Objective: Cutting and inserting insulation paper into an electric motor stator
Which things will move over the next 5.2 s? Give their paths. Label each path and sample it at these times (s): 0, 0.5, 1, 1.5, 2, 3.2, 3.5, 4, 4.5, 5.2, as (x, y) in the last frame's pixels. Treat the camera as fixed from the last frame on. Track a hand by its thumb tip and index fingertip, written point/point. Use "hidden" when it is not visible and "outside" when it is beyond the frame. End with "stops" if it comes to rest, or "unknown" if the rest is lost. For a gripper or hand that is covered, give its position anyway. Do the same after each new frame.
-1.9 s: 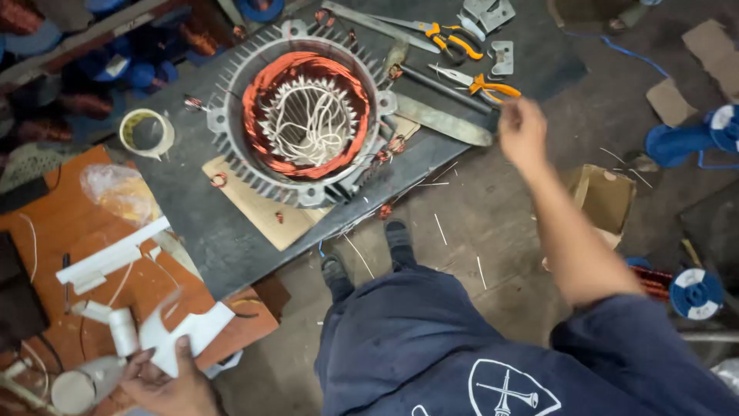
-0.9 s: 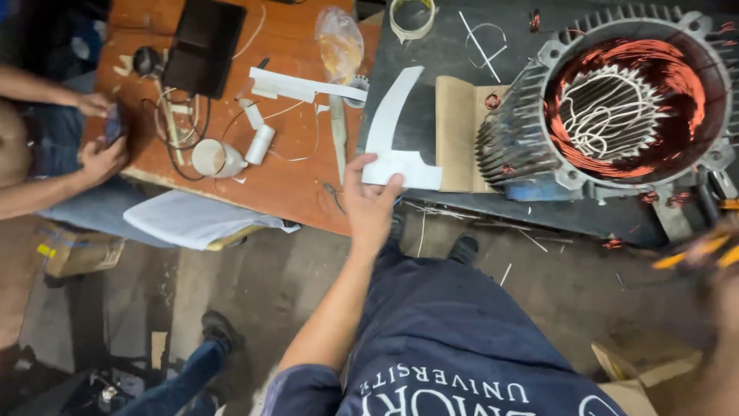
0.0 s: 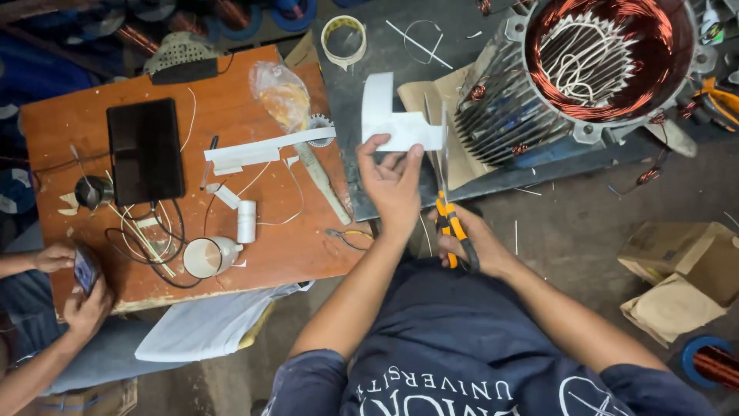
white insulation paper piece: (395, 125) (414, 128) (415, 124) (416, 124) (413, 126) (418, 134) (421, 133) (414, 131) (404, 127) (397, 119)
orange and black handled scissors: (445, 202) (454, 182) (459, 175) (460, 174) (457, 174) (457, 187) (459, 188) (459, 191) (456, 195) (449, 190)
left hand: (417, 149)/(386, 140) (437, 149)/(404, 146) (441, 143)/(408, 142) (441, 143)/(407, 142) (441, 143)/(406, 137) (438, 152)/(408, 137) (439, 152)/(410, 136) (430, 152)/(411, 135) (423, 154)/(417, 142) (414, 142)/(409, 134)
right hand: (436, 239)/(432, 225) (444, 224)/(446, 216) (447, 219)/(448, 214) (448, 218)/(447, 210) (446, 216)/(448, 211) (451, 224)/(448, 211) (451, 224)/(451, 215) (454, 227)/(455, 216) (454, 230)/(454, 218) (449, 223)/(450, 216)

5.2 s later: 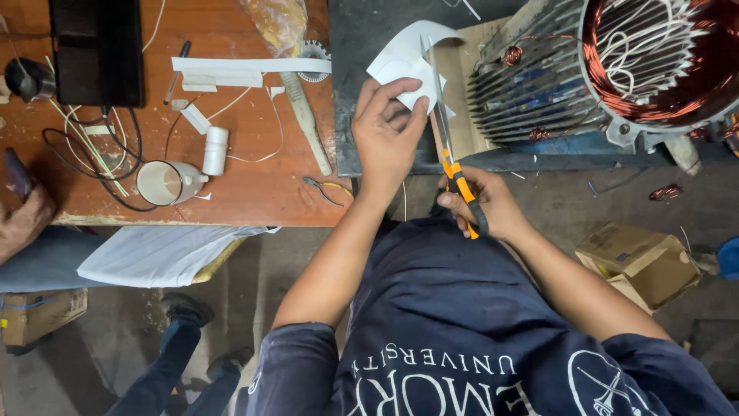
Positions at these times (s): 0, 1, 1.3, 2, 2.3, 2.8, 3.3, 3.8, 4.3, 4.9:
white insulation paper piece: (409, 65) (406, 67) (406, 69) (398, 67) (402, 68) (402, 70) (404, 71) (402, 75) (408, 89) (434, 117)
left hand: (423, 98)/(419, 86) (417, 101)/(409, 82) (415, 102)/(409, 71) (407, 97)/(390, 47) (411, 98)/(396, 46) (408, 104)/(396, 46) (409, 107)/(403, 44) (403, 94)/(398, 67) (410, 108)/(410, 77) (433, 135)/(435, 104)
right hand: (438, 197)/(441, 188) (437, 199)/(442, 187) (440, 202)/(443, 188) (446, 216)/(446, 199) (447, 210)/(448, 198) (446, 214)/(449, 198) (444, 214)/(450, 200) (441, 212)/(445, 198) (441, 209)/(445, 198) (441, 200)/(442, 183)

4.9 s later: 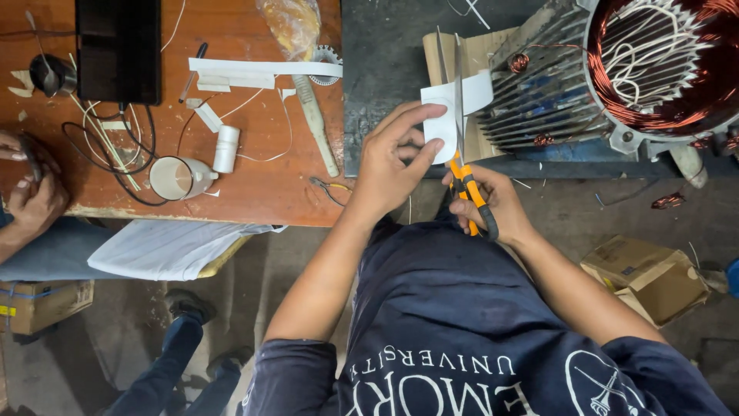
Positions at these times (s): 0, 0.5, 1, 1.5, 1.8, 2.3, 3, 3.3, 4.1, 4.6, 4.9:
white insulation paper piece: (440, 122) (434, 121) (427, 125) (423, 125) (415, 126) (412, 122) (409, 119) (391, 108) (333, 137) (561, 172) outside
orange and black handled scissors: (460, 164) (456, 163) (458, 167) (457, 170) (456, 172) (456, 174) (453, 175) (443, 165) (382, 132) (376, 130) (376, 130)
long white paper strip: hidden hidden hidden hidden hidden hidden hidden (458, 113) (382, 88) stops
left hand: (438, 140)/(441, 110) (432, 139)/(436, 108) (419, 135)/(434, 110) (414, 132)/(435, 109) (403, 130)/(435, 109) (396, 130)/(434, 112) (390, 123)/(430, 114) (373, 115)/(407, 105) (325, 144)/(316, 133) (528, 174)/(533, 175) (690, 42)/(687, 50)
right hand: (445, 205)/(446, 188) (442, 201)/(445, 191) (446, 204)/(449, 189) (446, 206)/(448, 192) (446, 208)/(448, 196) (445, 209)/(450, 198) (442, 210)/(445, 199) (432, 199)/(438, 189) (401, 146)/(400, 135) (586, 186)/(582, 158) outside

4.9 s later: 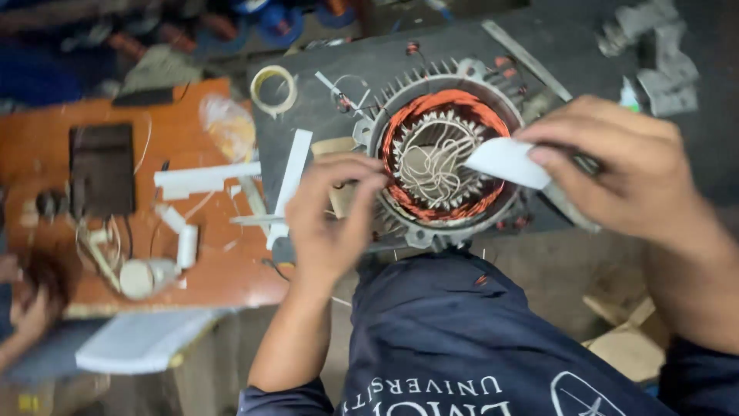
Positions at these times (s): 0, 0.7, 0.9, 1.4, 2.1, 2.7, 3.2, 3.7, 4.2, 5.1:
white insulation paper piece: (508, 162) (485, 106) (467, 127) hidden hidden hidden hidden hidden hidden hidden
left hand: (377, 179)/(377, 184) (355, 153)/(355, 145) (421, 154)/(415, 113) (415, 143)/(418, 128) (428, 138)/(425, 129) (427, 139)/(430, 116) (412, 141)/(448, 104) (426, 122)/(438, 107) (439, 109)/(442, 110) (442, 112)/(454, 105)
right hand: (526, 157)/(512, 137) (502, 99)/(496, 89) (495, 104)/(469, 109) (589, 95)/(599, 73) (585, 122)/(586, 105) (572, 106)/(570, 96) (562, 99)/(561, 90) (465, 111)/(467, 102) (473, 101)/(478, 102) (498, 107)/(491, 105)

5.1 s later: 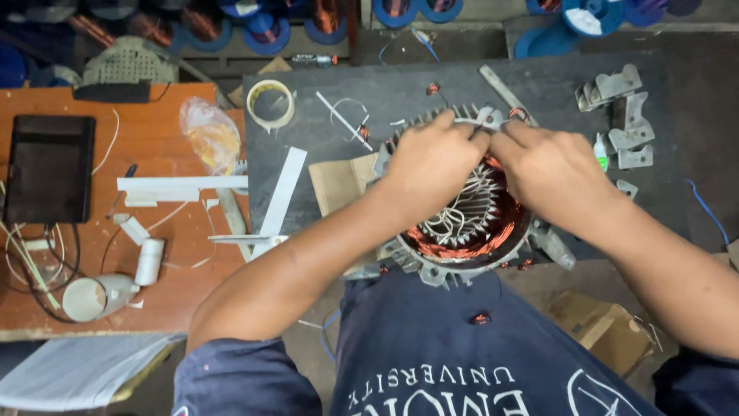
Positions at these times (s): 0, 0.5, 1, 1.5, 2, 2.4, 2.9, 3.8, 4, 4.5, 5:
left hand: (460, 152)/(471, 148) (489, 148)/(493, 140) (480, 151)/(487, 150) (488, 156)/(489, 154) (489, 159)/(488, 157) (481, 163)/(490, 159) (491, 165)/(485, 166) (485, 157)/(490, 151) (501, 165)/(494, 167) (498, 160)/(514, 171) (510, 160)/(529, 155)
right hand: (513, 154)/(508, 152) (522, 157)/(523, 155) (532, 161)/(529, 169) (526, 168)/(519, 170) (528, 169)/(518, 166) (524, 164)/(524, 167) (538, 193)/(534, 182) (530, 159)/(533, 157) (534, 168)/(538, 177) (571, 182)/(560, 166) (593, 206)/(587, 202)

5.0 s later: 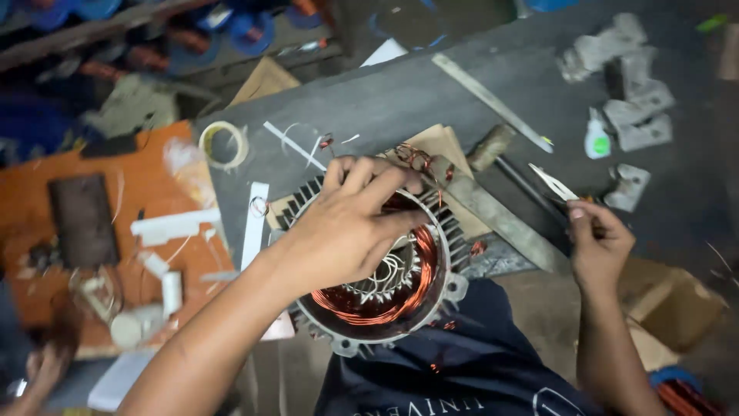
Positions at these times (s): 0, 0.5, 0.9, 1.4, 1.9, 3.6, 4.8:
left hand: (402, 230)/(426, 219) (415, 230)/(433, 231) (333, 204)/(335, 184) (392, 201)/(404, 204) (382, 216)/(380, 221) unknown
right hand: (579, 209)/(572, 205) (520, 184)/(511, 180) (504, 200)/(506, 193) (423, 220)/(425, 219) (462, 222)/(428, 216) (571, 166)/(568, 160) (567, 164)/(566, 150)

